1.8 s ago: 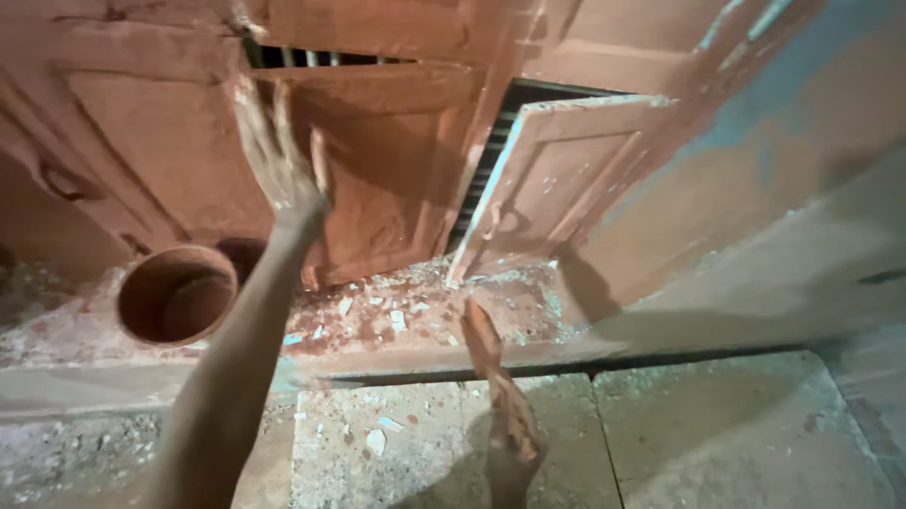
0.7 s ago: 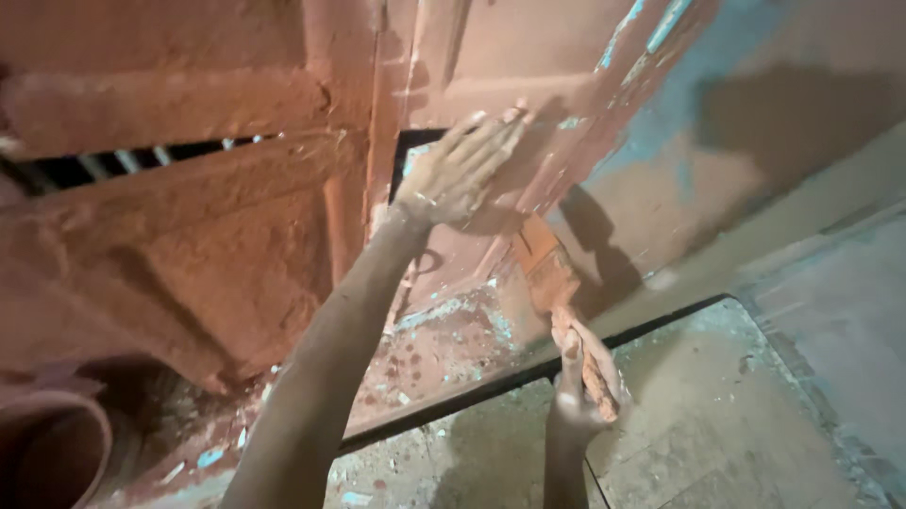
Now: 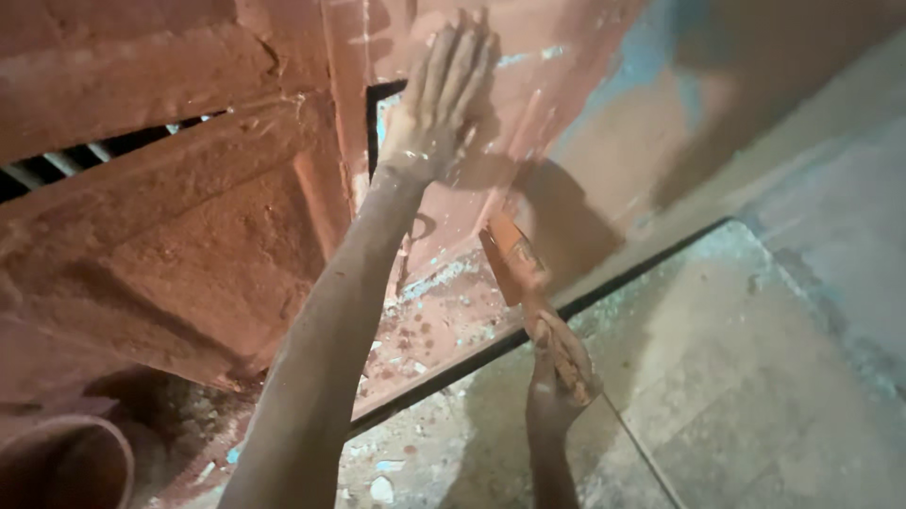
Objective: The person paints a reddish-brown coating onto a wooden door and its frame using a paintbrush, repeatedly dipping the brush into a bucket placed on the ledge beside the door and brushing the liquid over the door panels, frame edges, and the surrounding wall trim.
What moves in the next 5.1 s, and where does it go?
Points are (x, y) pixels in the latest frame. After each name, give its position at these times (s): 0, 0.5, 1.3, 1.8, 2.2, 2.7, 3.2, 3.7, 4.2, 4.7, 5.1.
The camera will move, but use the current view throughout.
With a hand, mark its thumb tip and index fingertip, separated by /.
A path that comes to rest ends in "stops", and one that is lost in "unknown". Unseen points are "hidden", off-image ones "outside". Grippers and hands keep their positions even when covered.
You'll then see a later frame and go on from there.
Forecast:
paint-covered paintbrush: (531, 294) (509, 361) (556, 259) (541, 244) (498, 233) (505, 238) (447, 290) (488, 256) (442, 282) (488, 251) (445, 292)
small reddish-brown wooden door panel with handle: (460, 195) (469, 175) (486, 166) (481, 152) (467, 186) (454, 219) stops
left hand: (475, 122)/(481, 43) (457, 121)/(460, 51) (449, 142)/(453, 63) (463, 134)/(465, 66) unknown
right hand: (545, 330)/(550, 319) (506, 408)/(504, 395) (640, 293)/(592, 277) (598, 276)/(569, 263) (509, 278)/(509, 259) (501, 268)/(510, 238) (465, 321)/(458, 292) (490, 288)/(493, 262) (459, 321)/(456, 292) (492, 283)/(493, 261) (465, 315)/(452, 287)

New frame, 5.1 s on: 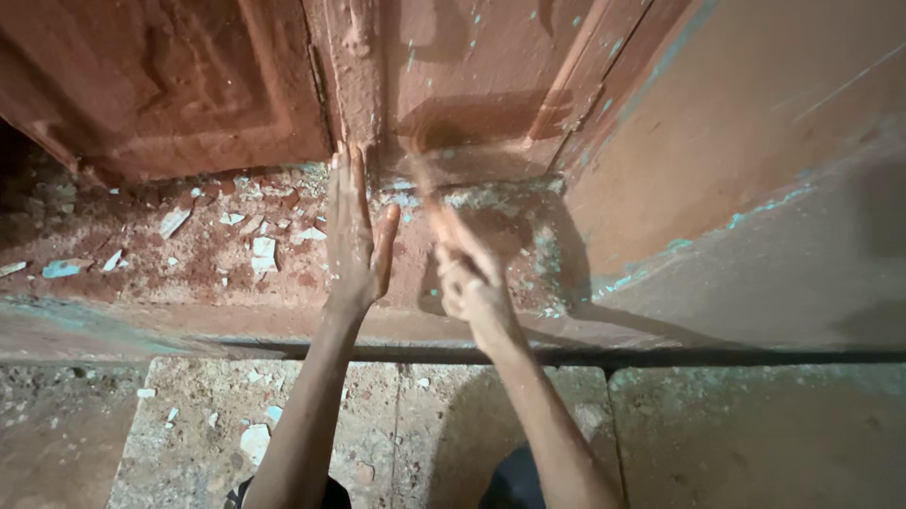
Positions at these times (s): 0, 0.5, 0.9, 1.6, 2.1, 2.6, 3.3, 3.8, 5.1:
paint-covered paintbrush: (432, 205) (537, 197) (421, 209) (526, 200) (408, 221) (533, 199) (525, 192) (395, 219) (539, 204)
left hand: (392, 206)/(350, 152) (414, 218)/(372, 164) (383, 235)/(347, 197) (408, 241)/(378, 197) (395, 233)/(359, 192) (402, 240)/(368, 195) (395, 233)/(356, 187) (388, 237)/(347, 195) (396, 238)/(359, 194)
right hand: (447, 256)/(448, 205) (522, 248)/(543, 218) (447, 283)/(447, 230) (507, 247)/(529, 219) (426, 278)/(429, 238) (504, 239)/(534, 212) (508, 231)/(535, 203) (419, 277)/(422, 228) (507, 248)/(536, 213)

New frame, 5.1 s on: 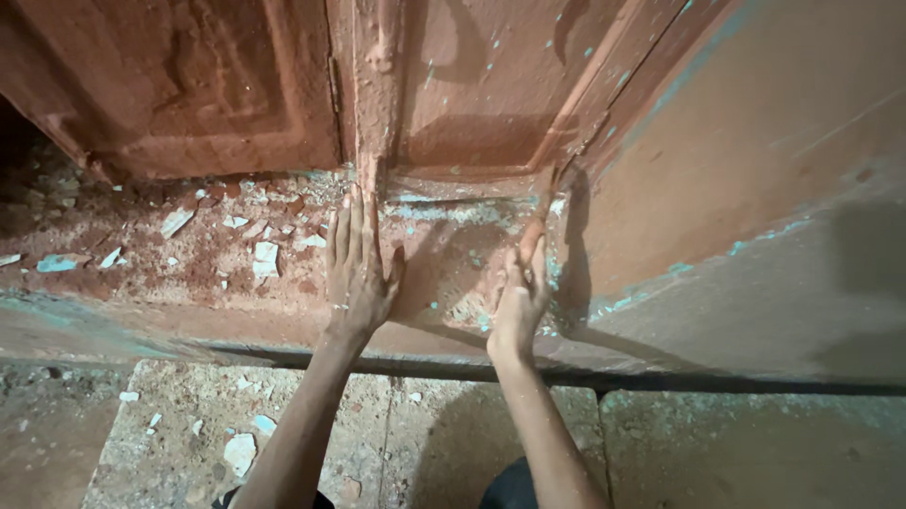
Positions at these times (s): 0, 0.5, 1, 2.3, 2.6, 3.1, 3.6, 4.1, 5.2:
paint-covered paintbrush: (538, 219) (455, 217) (439, 225) (513, 217) (486, 214) (538, 196) (431, 182) (455, 185) (419, 221)
left hand: (398, 244)/(366, 199) (396, 244)/(363, 201) (398, 248)/(358, 201) (410, 251)/(373, 203) (405, 247)/(366, 197) (415, 249)/(377, 193) (393, 210)/(353, 150) (390, 213)/(345, 150) (547, 417)/(554, 418)
right hand: (506, 260)/(534, 228) (470, 266)/(474, 237) (440, 272)/(452, 235) (509, 246)/(522, 223) (485, 243)/(492, 217) (522, 227)/(537, 210) (466, 230)/(461, 196) (457, 213)/(460, 182) (436, 243)/(410, 252)

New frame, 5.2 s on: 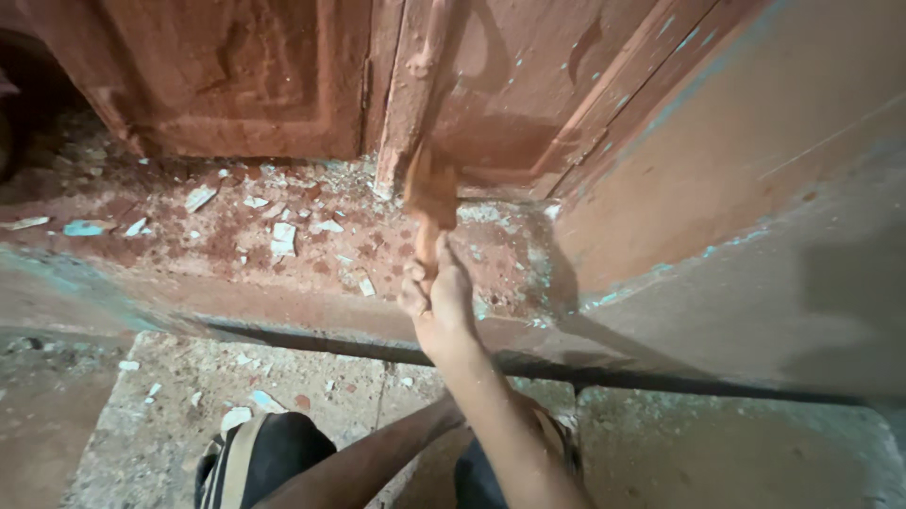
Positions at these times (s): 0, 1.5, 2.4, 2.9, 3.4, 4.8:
paint-covered paintbrush: (429, 215) (531, 194) (571, 214) (514, 182) (426, 213) (429, 264)
left hand: (530, 403)/(536, 405) (374, 179)/(373, 159) (361, 195)/(352, 169) (369, 196)/(344, 155) (394, 213)/(364, 157) (370, 229)/(345, 168)
right hand: (443, 236)/(418, 242) (516, 235)/(535, 210) (546, 233)/(546, 223) (518, 224)/(519, 201) (456, 258)/(446, 218) (440, 285)/(430, 290)

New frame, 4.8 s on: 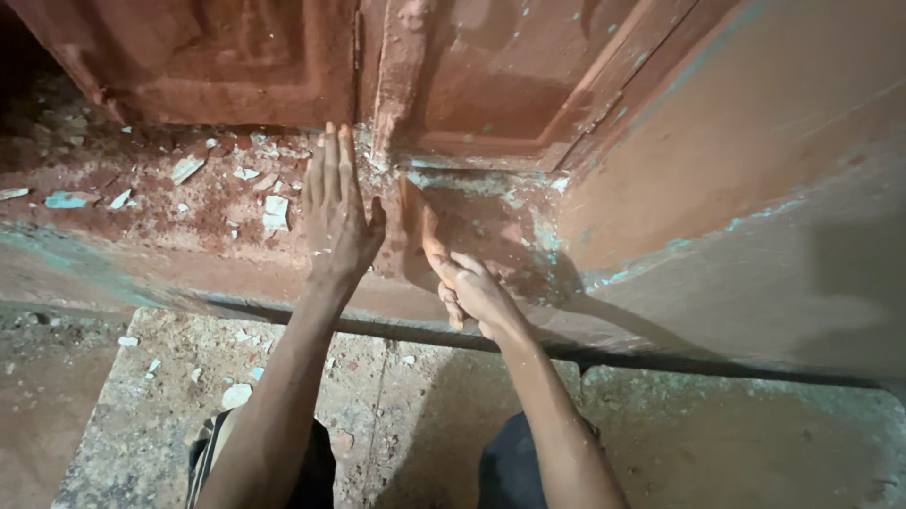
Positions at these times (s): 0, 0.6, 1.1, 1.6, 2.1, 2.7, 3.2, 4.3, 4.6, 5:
paint-covered paintbrush: (429, 238) (457, 138) (424, 214) (423, 209) (421, 171) (499, 191) (451, 203) (528, 184) (493, 193) (500, 187)
left hand: (367, 200)/(338, 133) (375, 194)/(341, 128) (374, 199)/(341, 132) (382, 207)/(353, 136) (384, 209)/(355, 139) (413, 219)/(380, 154) (417, 227)/(381, 161) (428, 218)/(400, 152) stops
right hand: (440, 260)/(430, 265) (466, 204)/(464, 170) (438, 255)/(438, 247) (424, 224)/(437, 215) (433, 230)/(435, 224) (492, 229)/(508, 201) (461, 248)/(467, 214) (514, 233)/(540, 200) (483, 241)/(506, 199) (493, 244)/(514, 205)

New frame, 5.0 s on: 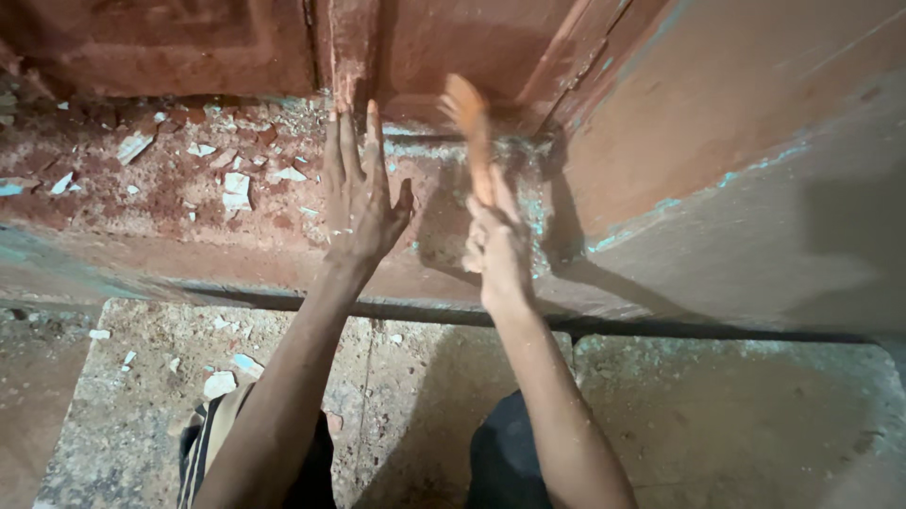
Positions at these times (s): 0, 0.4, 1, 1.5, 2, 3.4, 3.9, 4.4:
paint-covered paintbrush: (477, 148) (449, 158) (521, 128) (529, 124) (397, 153) (455, 183) (541, 189) (446, 162)
left hand: (405, 182)/(366, 106) (400, 182)/(356, 106) (377, 139)/(315, 76) (374, 148)/(319, 76) (396, 183)/(346, 109) (383, 200)/(354, 141) (393, 206)/(342, 139) (374, 187)/(333, 135)
right hand: (473, 210)/(494, 168) (453, 210)/(471, 161) (502, 164)/(506, 146) (503, 169)/(534, 136) (438, 224)/(431, 176) (441, 234)/(462, 188) (508, 219)/(547, 194) (451, 231)/(471, 185)

